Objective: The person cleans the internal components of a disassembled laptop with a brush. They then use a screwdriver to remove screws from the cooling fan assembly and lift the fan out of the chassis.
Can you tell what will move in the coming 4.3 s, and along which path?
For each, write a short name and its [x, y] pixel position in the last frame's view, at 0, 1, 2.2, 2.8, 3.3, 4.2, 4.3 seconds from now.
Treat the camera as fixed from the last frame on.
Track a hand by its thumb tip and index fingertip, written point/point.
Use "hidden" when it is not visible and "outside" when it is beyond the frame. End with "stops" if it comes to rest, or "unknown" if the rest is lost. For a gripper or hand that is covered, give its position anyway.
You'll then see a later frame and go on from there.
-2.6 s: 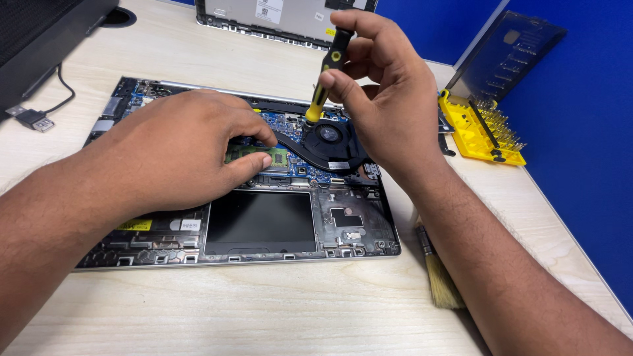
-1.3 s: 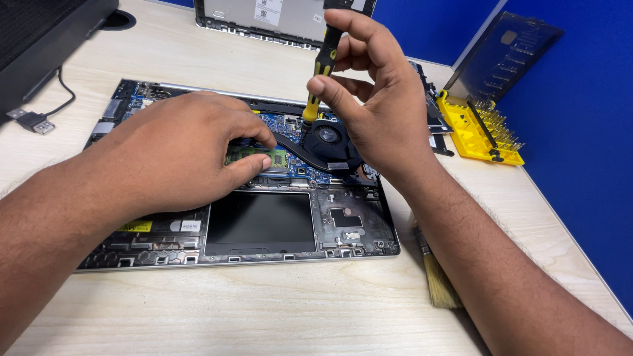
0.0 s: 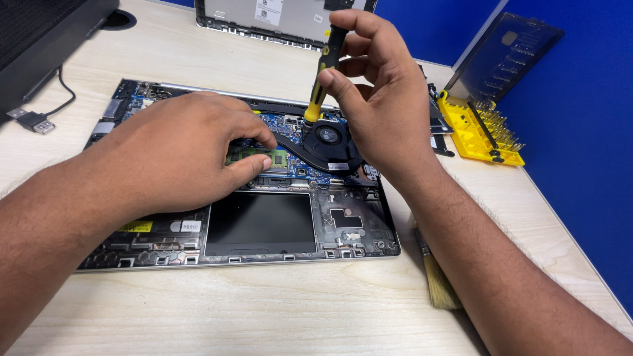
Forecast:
black and yellow screwdriver: [326, 67] [323, 70] [322, 67] [338, 60] [335, 118] [330, 119] [352, 102]
right hand: [316, 72]/[333, 19] [316, 84]/[338, 9] [305, 111]/[330, 17] [321, 89]/[358, 7] [301, 135]/[311, 130] [309, 132]/[322, 126] [321, 109]/[334, 104]

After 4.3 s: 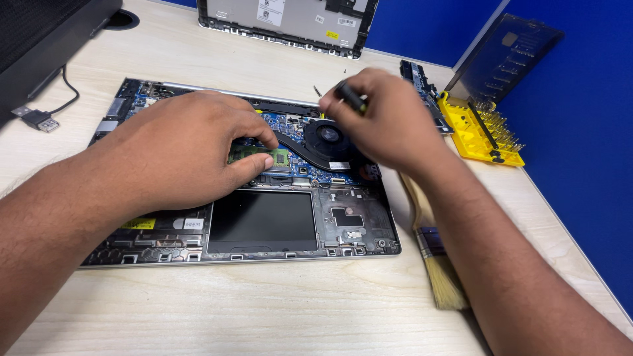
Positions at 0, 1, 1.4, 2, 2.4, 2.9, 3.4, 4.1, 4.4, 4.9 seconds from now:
black and yellow screwdriver: [354, 101] [389, 72] [379, 68] [377, 69] [371, 65] stops
right hand: [323, 108]/[336, 103] [402, 55]/[405, 41] [382, 55]/[407, 17] [380, 54]/[402, 25] [358, 57]/[387, 20] [366, 54]/[381, 14] [358, 62]/[386, 23] [368, 62]/[383, 16] [364, 59]/[382, 16] [371, 57]/[387, 10]

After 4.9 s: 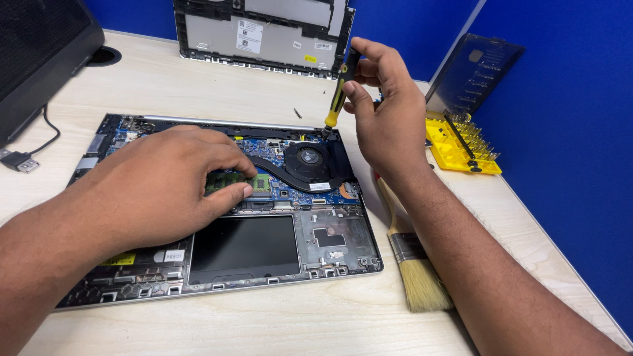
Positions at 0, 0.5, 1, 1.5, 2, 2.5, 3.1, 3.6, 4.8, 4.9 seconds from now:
right hand: [344, 82]/[354, 41] [336, 92]/[354, 47] [330, 86]/[349, 39] [332, 97]/[354, 39] [327, 99]/[348, 46] [335, 98]/[356, 43] [332, 96]/[355, 46] [337, 98]/[347, 45] [331, 107]/[343, 44] [329, 102]/[345, 45]

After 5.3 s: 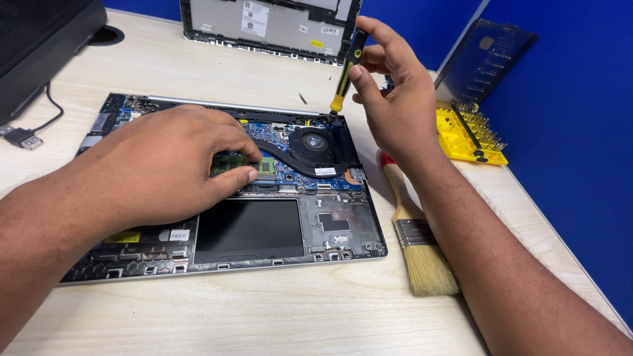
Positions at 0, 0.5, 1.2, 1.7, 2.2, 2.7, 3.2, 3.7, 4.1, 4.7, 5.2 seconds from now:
black and yellow screwdriver: [348, 70] [347, 71] [348, 71] [349, 71] [348, 70] [358, 64] [367, 70] [339, 122] [325, 84] [371, 173] [424, 214]
left hand: [246, 177]/[240, 164] [249, 177]/[243, 163] [248, 176]/[244, 162] [249, 176]/[243, 162] [249, 175]/[245, 161] [249, 174]/[245, 159] [211, 111]/[231, 99] [147, 92]/[159, 79] [175, 140]/[191, 108] [206, 157]/[217, 126] [217, 159]/[225, 138]
right hand: [348, 73]/[360, 21] [340, 76]/[360, 22] [342, 81]/[366, 21] [342, 83]/[362, 23] [349, 77]/[360, 15] [356, 71]/[379, 11] [354, 85]/[352, 44] [314, 131]/[321, 124] [318, 92]/[301, 86] [335, 186]/[355, 197] [397, 231]/[426, 204]

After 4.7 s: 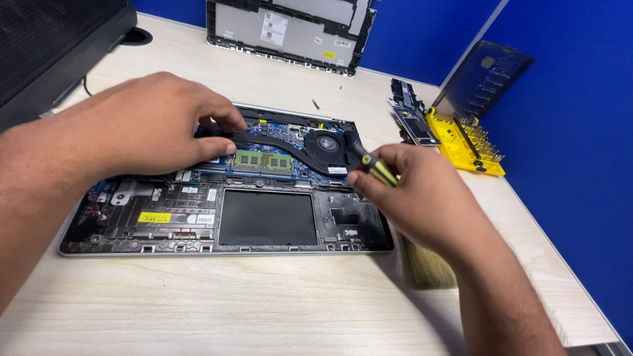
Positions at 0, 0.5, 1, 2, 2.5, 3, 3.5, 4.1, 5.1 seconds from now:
black and yellow screwdriver: [378, 168] [424, 209] [471, 216] [274, 81] [263, 84] [261, 86] [247, 87] [251, 87] [255, 86]
wooden paintbrush with red tip: [423, 253] [417, 218] [465, 224] stops
left hand: [230, 150]/[240, 123] [239, 152]/[245, 135] [224, 132]/[251, 126] [203, 129]/[222, 96] [201, 146]/[217, 102] stops
right hand: [346, 178]/[363, 190] [399, 224]/[426, 201] [449, 235]/[474, 218] [263, 68]/[271, 52] [258, 80]/[276, 28] [256, 83]/[274, 34] [235, 91]/[248, 32] [251, 89]/[258, 34] [247, 83]/[258, 31]

